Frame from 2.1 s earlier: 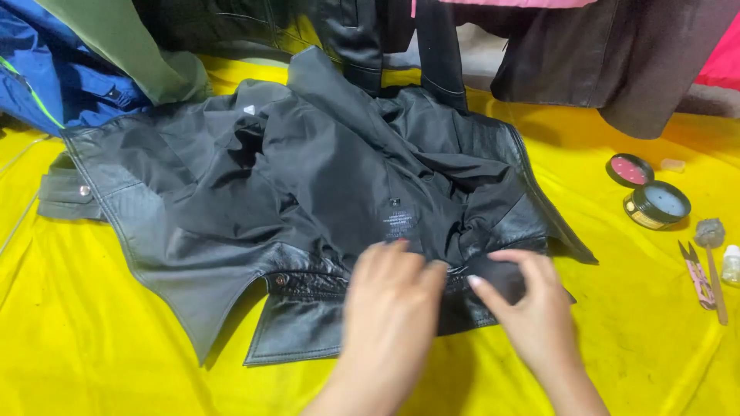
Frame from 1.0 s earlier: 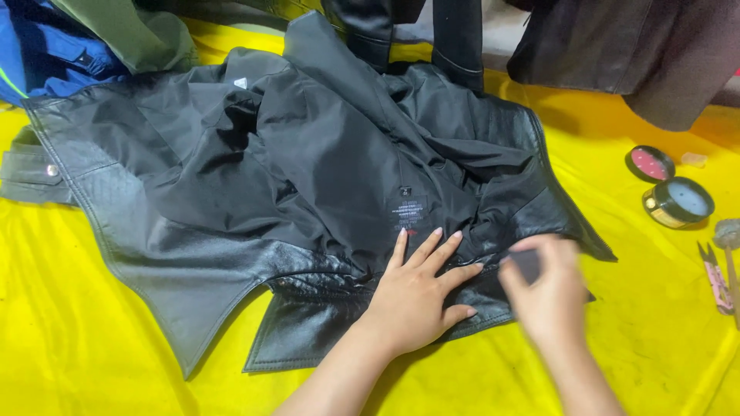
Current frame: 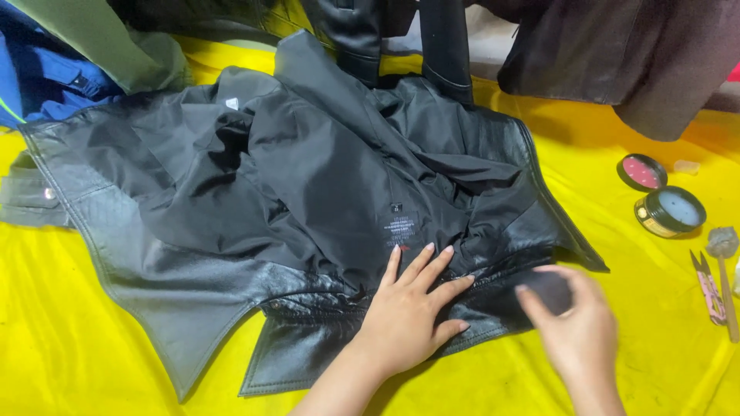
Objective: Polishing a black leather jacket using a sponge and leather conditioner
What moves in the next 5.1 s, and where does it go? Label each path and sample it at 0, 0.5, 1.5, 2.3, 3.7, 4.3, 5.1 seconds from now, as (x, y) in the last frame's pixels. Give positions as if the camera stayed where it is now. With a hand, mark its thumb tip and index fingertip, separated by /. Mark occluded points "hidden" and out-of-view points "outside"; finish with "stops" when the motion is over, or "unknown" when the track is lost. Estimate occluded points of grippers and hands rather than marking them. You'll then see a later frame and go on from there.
black leather jacket: (310, 220) (313, 211) (312, 212) (316, 215) (314, 201) (308, 219) (307, 215)
black sponge: (546, 292) (519, 321) (585, 291) (536, 290) (542, 260) (516, 287) (532, 298)
left hand: (468, 324)/(473, 279) (468, 332)/(473, 274) (454, 337)/(462, 279) (303, 165)/(227, 117) (244, 298)/(224, 271) unknown
right hand: (523, 292)/(537, 274) (498, 323)/(503, 305) (564, 290)/(566, 272) (520, 296)/(517, 277) (518, 259)/(524, 252) (500, 285)/(505, 282) (527, 293)/(511, 289)

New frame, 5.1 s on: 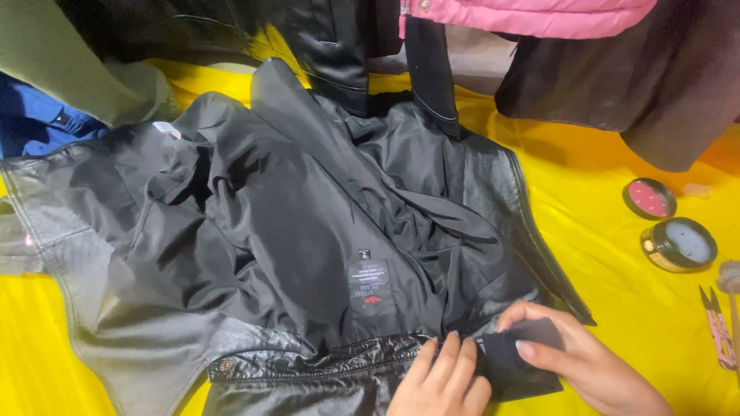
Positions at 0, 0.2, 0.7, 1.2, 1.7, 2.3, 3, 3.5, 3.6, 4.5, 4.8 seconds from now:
black sponge: (526, 344) (528, 297) (571, 287) (581, 323) (526, 257) (522, 315) (525, 312) (500, 325) (521, 313) (560, 306) (540, 305)
left hand: (481, 376)/(469, 388) (482, 361)/(478, 371) (501, 390)/(501, 387) (494, 347)/(487, 326) (449, 311)/(432, 265) (453, 313)/(471, 292) (459, 351)/(465, 290) stops
right hand: (521, 341)/(506, 332) (519, 296)/(507, 286) (569, 289)/(553, 272) (559, 327)/(584, 287) (506, 262)/(520, 245) (502, 323)/(516, 290) (501, 317)/(510, 300) (482, 329)/(489, 310) (497, 318)/(507, 303) (534, 306)/(545, 296) (523, 306)/(530, 295)

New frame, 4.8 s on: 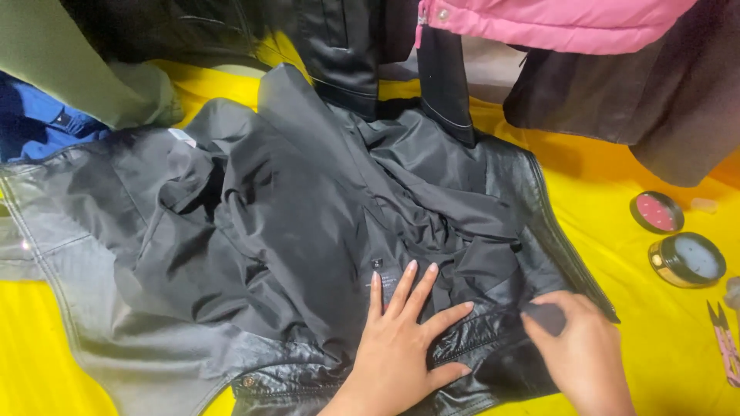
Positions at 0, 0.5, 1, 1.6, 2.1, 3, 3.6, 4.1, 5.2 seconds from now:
black sponge: (543, 319) (538, 319) (551, 316) (561, 335) (404, 378) (396, 375) (368, 379) (347, 389) (395, 368)
left hand: (467, 369)/(473, 305) (467, 369)/(472, 306) (467, 369)/(472, 307) (423, 330)/(427, 275) (344, 267)/(331, 258) (247, 331)/(219, 348) outside/(267, 361) outside/(254, 355) (354, 387)/(364, 341)
right hand: (527, 319)/(534, 309) (523, 320)/(530, 308) (530, 315)/(540, 306) (542, 344)/(560, 309) (398, 385)/(397, 356) (392, 380)/(389, 356) (352, 379)/(354, 360) (331, 389)/(339, 371) (385, 364)/(401, 350)

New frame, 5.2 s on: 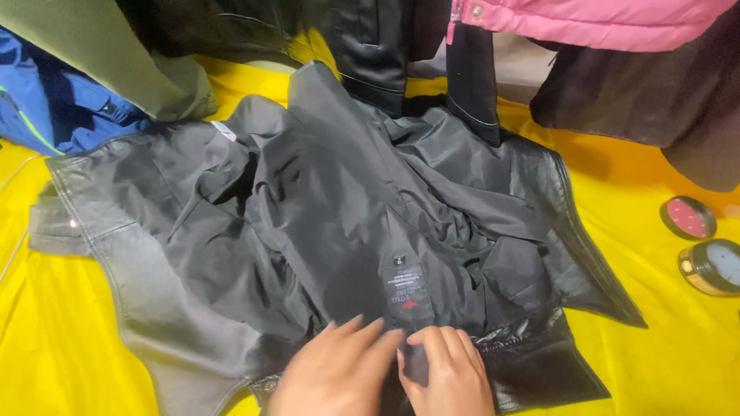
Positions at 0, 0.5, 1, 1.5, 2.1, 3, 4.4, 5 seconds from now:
black leather jacket: (333, 257) (334, 253) (330, 250) (329, 247) (327, 251) (334, 256) (347, 235) (345, 236)
black sponge: (415, 362) (559, 344) (564, 339) (518, 343) (539, 333) (566, 345) (490, 334) (357, 385)
left hand: (376, 377)/(386, 334) (414, 373)/(429, 333) (488, 370)/(489, 306) (486, 382)/(475, 289) (488, 383)/(471, 288) unknown
right hand: (406, 358)/(422, 345) (538, 331)/(551, 326) (534, 328)/(554, 318) (499, 334)/(506, 326) (521, 325)/(531, 322) (556, 339)/(552, 330) (470, 328)/(483, 309) (341, 397)/(347, 360)

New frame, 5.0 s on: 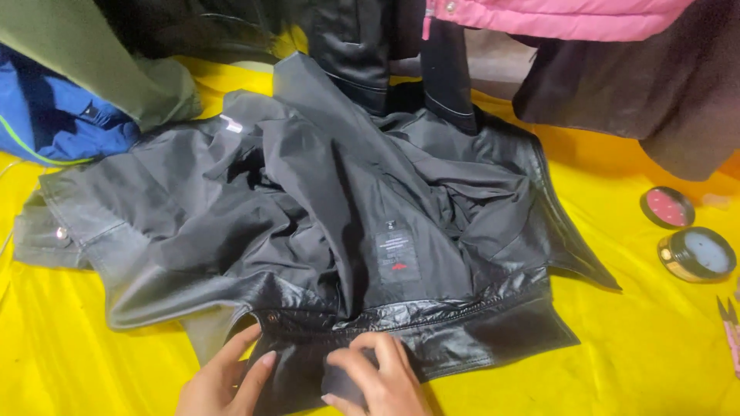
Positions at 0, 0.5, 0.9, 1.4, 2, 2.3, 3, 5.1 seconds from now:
black sponge: (347, 381) (575, 349) (474, 363) (536, 349) (536, 369) (524, 363) (600, 300) (512, 376)
left hand: (271, 358)/(263, 330) (259, 327)/(232, 314) (441, 386)/(437, 335) (447, 398)/(446, 343) (450, 403)/(449, 342) (450, 404)/(448, 342) (449, 401)/(454, 345) (448, 332)/(514, 329)
right hand: (331, 394)/(337, 357) (539, 350)/(562, 319) (467, 355)/(461, 337) (521, 346)/(521, 334) (531, 364)/(526, 347) (521, 357)/(517, 339) (581, 292)/(610, 275) (523, 383)/(512, 372)

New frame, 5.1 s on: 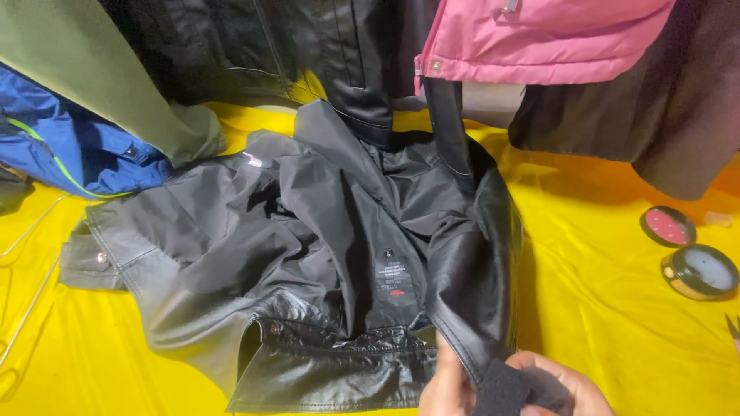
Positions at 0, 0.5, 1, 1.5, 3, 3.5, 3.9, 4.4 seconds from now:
black leather jacket: (335, 260) (332, 262) (343, 279) (369, 299) (362, 268) (367, 266) (383, 203) (380, 229)
black sponge: (503, 391) (520, 327) (565, 210) hidden (611, 285) (444, 316) (448, 277) (469, 290)
left hand: (442, 348)/(506, 345) (431, 324)/(443, 298) (346, 387)/(370, 345) outside/(83, 352) (165, 387)/(154, 389) (277, 169)/(280, 165) (247, 88)/(240, 91) (293, 263)/(266, 289)
right hand: (513, 397)/(503, 387) (533, 327)/(511, 294) (570, 201)/(540, 211) (581, 223)/(550, 223) (597, 273)/(604, 273) (427, 319)/(425, 281) (430, 274)/(435, 238) (452, 288)/(456, 256)

